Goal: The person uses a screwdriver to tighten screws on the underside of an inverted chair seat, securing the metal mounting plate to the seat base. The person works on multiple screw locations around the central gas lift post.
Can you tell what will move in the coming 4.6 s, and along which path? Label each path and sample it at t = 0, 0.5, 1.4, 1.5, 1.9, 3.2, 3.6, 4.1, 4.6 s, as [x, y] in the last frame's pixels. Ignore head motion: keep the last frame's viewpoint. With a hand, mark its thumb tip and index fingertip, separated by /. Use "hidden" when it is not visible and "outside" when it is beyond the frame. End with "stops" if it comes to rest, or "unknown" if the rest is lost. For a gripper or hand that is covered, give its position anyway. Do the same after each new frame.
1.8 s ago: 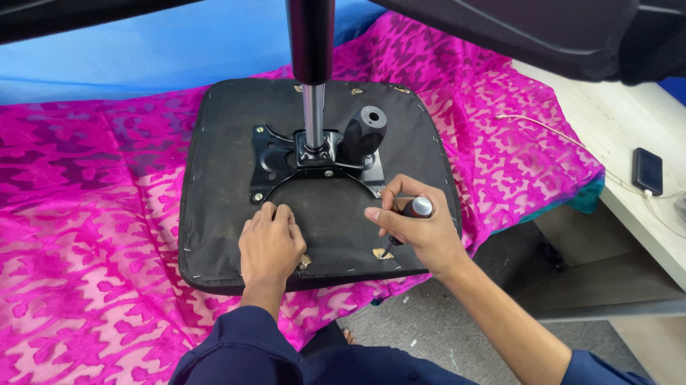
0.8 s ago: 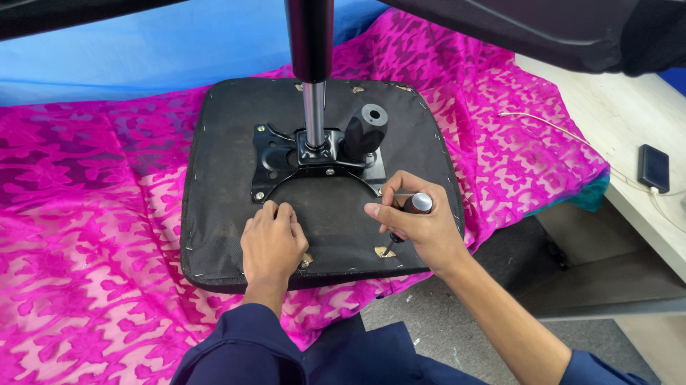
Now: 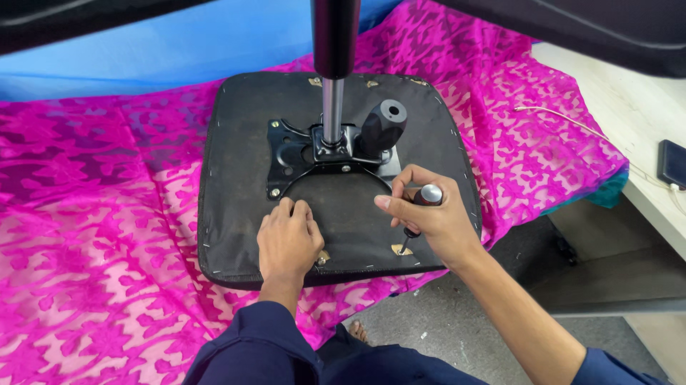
dark red screwdriver with silver cap: [418, 216] [412, 221] [417, 203] [418, 203] [421, 208] [437, 209] stops
right hand: [381, 200]/[397, 205] [368, 217]/[388, 219] [408, 180]/[408, 177] [399, 189]/[414, 177] [396, 194]/[424, 185] [414, 177]/[430, 194] [415, 177]/[434, 193] [414, 178]/[433, 195] [419, 176]/[437, 193]

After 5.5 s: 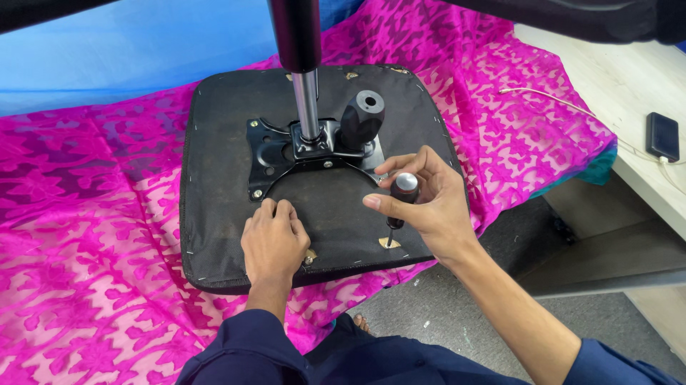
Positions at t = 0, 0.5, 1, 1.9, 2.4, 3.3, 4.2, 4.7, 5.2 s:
dark red screwdriver with silver cap: [399, 206] [403, 200] [415, 211] [406, 214] [411, 209] [414, 215] [391, 214] [398, 218] [392, 206]
right hand: [371, 199]/[400, 181] [391, 178]/[389, 181] [384, 191]/[415, 185] [376, 207]/[414, 196] [392, 180]/[399, 197] [391, 190]/[411, 195] [367, 222]/[370, 202] [357, 212]/[384, 209] [375, 194]/[367, 192]

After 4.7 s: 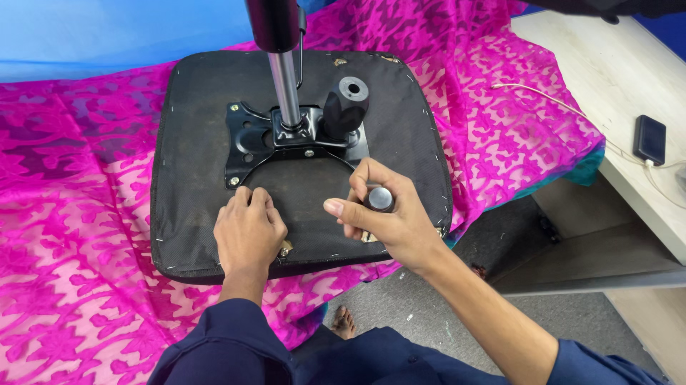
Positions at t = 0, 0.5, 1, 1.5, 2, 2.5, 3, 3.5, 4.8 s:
dark red screwdriver with silver cap: [375, 211] [370, 198] [367, 197] [378, 207] [391, 201] [385, 195] [381, 193] [378, 198] [382, 193]
right hand: [332, 203]/[361, 201] [351, 185]/[345, 184] [349, 186]/[342, 185] [341, 202]/[369, 194] [363, 174]/[373, 183] [364, 173]/[368, 176] [373, 169]/[360, 160] [355, 188]/[371, 177] [377, 165]/[376, 174]

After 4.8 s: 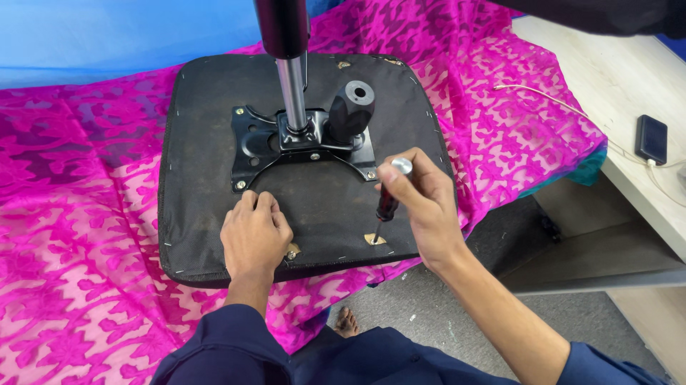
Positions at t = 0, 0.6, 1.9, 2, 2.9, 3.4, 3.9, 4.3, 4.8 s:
dark red screwdriver with silver cap: [390, 197] [412, 205] [397, 217] [406, 217] [414, 209] [397, 200] [402, 213] [396, 199] [396, 212]
right hand: [385, 169]/[383, 177] [385, 177]/[420, 184] [365, 221]/[394, 205] [369, 212]/[405, 204] [392, 182]/[406, 201] [418, 160]/[385, 181] [385, 191]/[409, 183] [400, 162]/[382, 169] [374, 209]/[392, 190]

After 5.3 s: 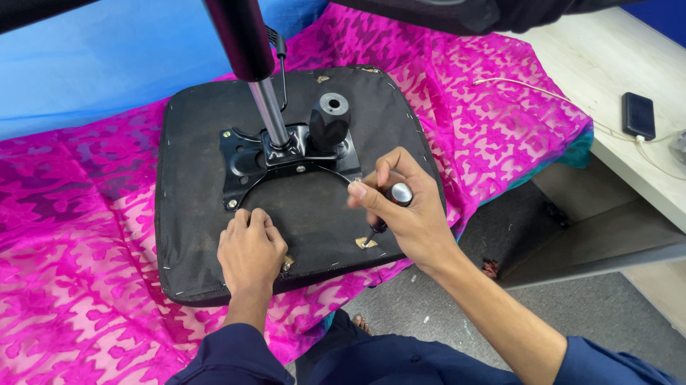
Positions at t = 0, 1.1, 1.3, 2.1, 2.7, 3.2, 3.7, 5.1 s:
dark red screwdriver with silver cap: [387, 213] [385, 221] [392, 219] [367, 201] [373, 210] [351, 223] [371, 225] [379, 216]
right hand: [358, 188]/[380, 188] [354, 213]/[390, 199] [359, 197]/[387, 203] [348, 183]/[350, 171] [341, 181]/[361, 187] [346, 209]/[340, 205] [345, 210]/[355, 217] [346, 201]/[372, 214]

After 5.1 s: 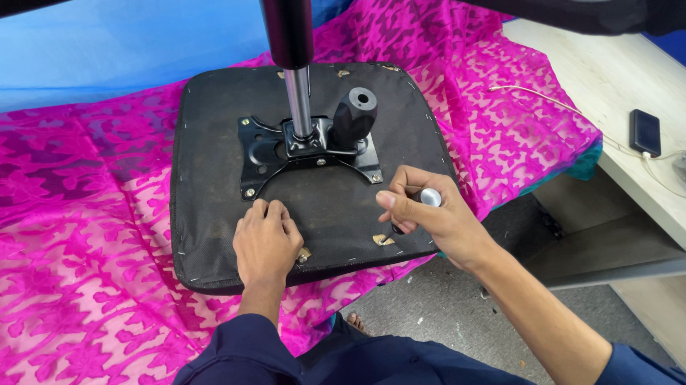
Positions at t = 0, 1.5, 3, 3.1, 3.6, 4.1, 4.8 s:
dark red screwdriver with silver cap: [413, 213] [406, 202] [389, 196] [387, 196] [383, 198] [395, 201] [418, 216]
left hand: [282, 217]/[282, 221] [285, 215]/[283, 218] [287, 209]/[285, 211] stops
right hand: [381, 196]/[404, 211] [418, 173]/[389, 175] [397, 171]/[379, 173] [395, 172]/[377, 173] [381, 181]/[365, 180] [362, 207]/[391, 190] [373, 215]/[396, 222]

